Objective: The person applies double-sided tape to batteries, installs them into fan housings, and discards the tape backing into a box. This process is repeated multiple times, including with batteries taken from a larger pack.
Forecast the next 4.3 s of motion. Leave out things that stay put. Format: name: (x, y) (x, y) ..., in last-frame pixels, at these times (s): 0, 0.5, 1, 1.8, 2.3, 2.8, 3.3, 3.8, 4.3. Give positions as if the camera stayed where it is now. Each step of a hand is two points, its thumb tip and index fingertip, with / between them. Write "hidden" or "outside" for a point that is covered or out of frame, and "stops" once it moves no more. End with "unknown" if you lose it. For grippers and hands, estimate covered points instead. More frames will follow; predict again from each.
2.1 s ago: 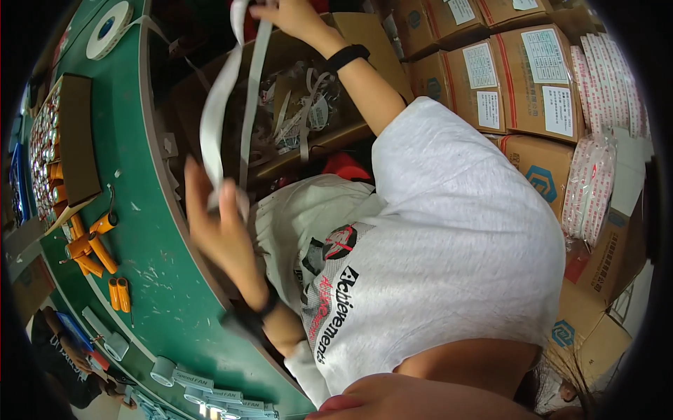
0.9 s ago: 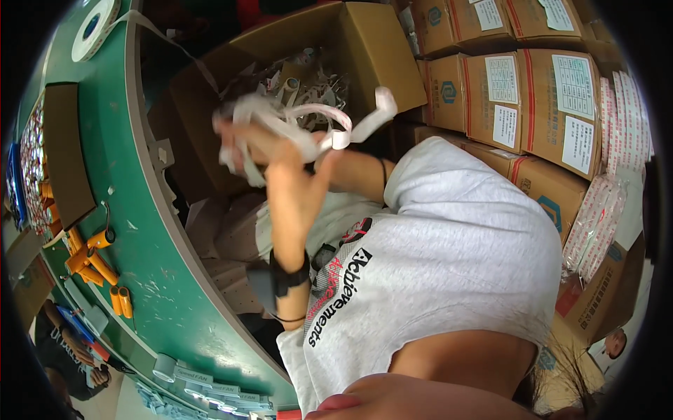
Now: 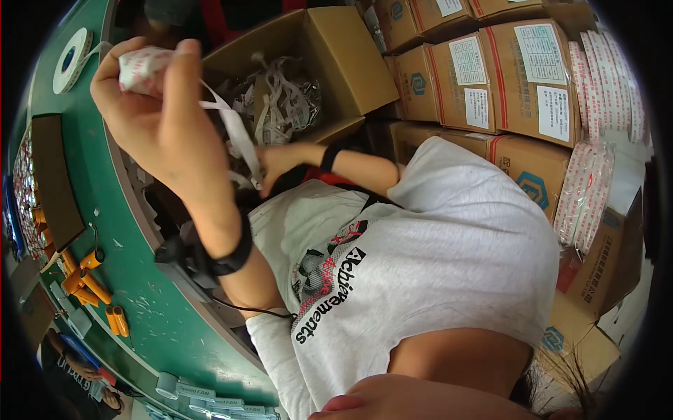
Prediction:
white tape backing strip: (195, 94) (135, 11) (256, 139) stops
white double-sided tape roll: hidden hidden hidden hidden (102, 409) (257, 369) (285, 337) (278, 330) (271, 321)
left hand: (189, 45)/(153, 44) (58, 185)/(34, 183) (202, 173)/(192, 126) (194, 165)/(186, 126) unknown
right hand: (254, 189)/(231, 161) outside (290, 61)/(275, 26) unknown

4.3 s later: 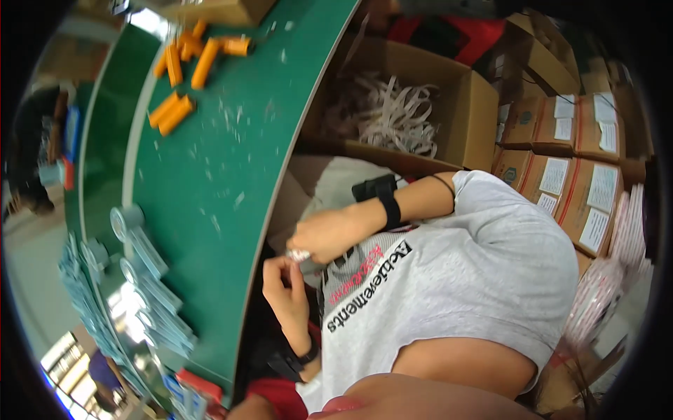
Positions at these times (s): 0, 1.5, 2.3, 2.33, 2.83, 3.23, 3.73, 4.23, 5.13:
white double-sided tape roll: (299, 255) (303, 265) (306, 265) (305, 264) (261, 343) (150, 354) (157, 315) (159, 325) (178, 400)
pair of light blue fan housings: hidden hidden hidden hidden (63, 232) (86, 197) (95, 185) (95, 170) outside
left hand: (294, 263)/(291, 263) (301, 276)/(295, 274) (292, 276)/(293, 279) (289, 279)/(290, 281) (228, 297)/(226, 282) (119, 304)/(142, 296) (134, 276)/(162, 260) (124, 300)/(141, 281) (105, 315)/(118, 294)
right hand: (316, 255)/(308, 251) (325, 261)/(315, 257) (328, 257)/(319, 252) (328, 255)/(320, 250) (298, 309)/(259, 331) (104, 235)/(80, 236) (103, 176)/(95, 173) (109, 182)/(102, 190) (197, 155)/(165, 133)

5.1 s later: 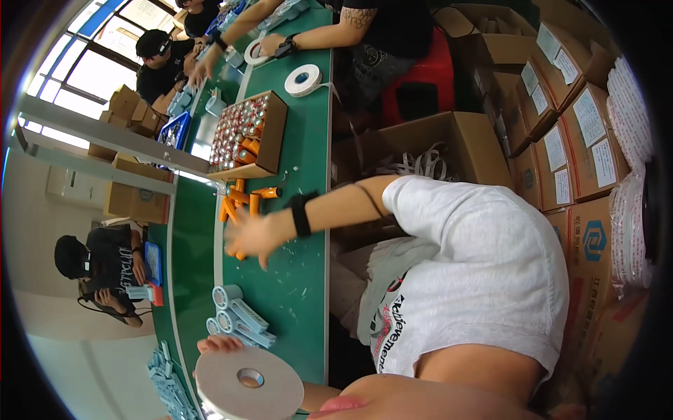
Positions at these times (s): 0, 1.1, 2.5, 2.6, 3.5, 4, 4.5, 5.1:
white double-sided tape roll: (250, 383) (274, 323) (291, 313) (299, 314) (280, 272) stops
orange battery with wire: (254, 205) (303, 210) (265, 256) (242, 195) (268, 233) (269, 261) (271, 285) (224, 255)
light blue fan housing: (237, 304) (237, 304) (237, 304) (237, 304) (276, 278) (265, 282) (260, 289) (224, 272)
left hand: (207, 365)/(219, 353) (219, 317)/(233, 314) (240, 306)/(253, 306) (242, 290)/(255, 295) (252, 285)/(245, 287) (288, 285)/(276, 283) (260, 286)/(263, 287) (229, 297)/(214, 276)
right hand: (269, 266)/(243, 255) (308, 208)/(317, 198) (249, 233)/(245, 241) (236, 184)/(228, 189) (257, 227)/(247, 218) (296, 275)/(286, 280) (310, 284)/(279, 282) (267, 204)/(268, 193)

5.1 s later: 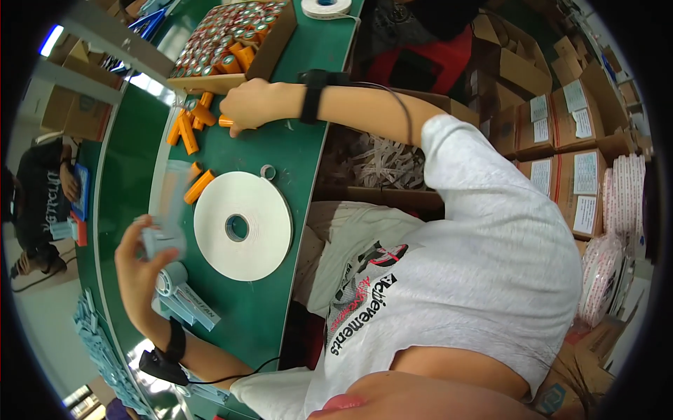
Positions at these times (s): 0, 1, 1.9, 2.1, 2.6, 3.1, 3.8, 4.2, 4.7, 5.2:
white double-sided tape roll: (241, 227) (237, 226) (206, 242) (219, 244) (246, 226) (237, 160) stops
orange battery with wire: (168, 194) (136, 125) (136, 125) (136, 125) (136, 125) (136, 125) (136, 125) hidden hidden hidden
orange battery with wire: (228, 121) (260, 156) (337, 125) (286, 155) (265, 99) (301, 128) (239, 275) (231, 275) (225, 274) (159, 236)
light blue fan housing: (166, 220) (135, 143) (135, 143) (135, 143) (135, 143) (135, 143) (135, 143) (135, 143) (135, 143) hidden
light blue fan housing: (186, 294) (186, 294) (186, 294) (186, 294) (186, 294) (186, 294) (228, 282) (216, 289) (208, 291) (150, 254)
left hand: (168, 252)/(150, 221) (222, 225)/(191, 196) (182, 253)/(137, 253) (197, 252)/(140, 246) (220, 238)/(170, 222) (172, 243)/(144, 226) (237, 282)/(226, 267) (216, 270)/(214, 270) (209, 271)/(208, 265) (151, 283)/(129, 254)
right hand: (233, 132)/(237, 119) (259, 177)/(258, 167) (326, 111)/(306, 133) (264, 145)/(252, 157) (266, 52)/(240, 66) (301, 134)/(296, 118) (243, 270)/(239, 270) (263, 281)/(256, 285) (273, 293)/(236, 274) (217, 237)/(197, 217)

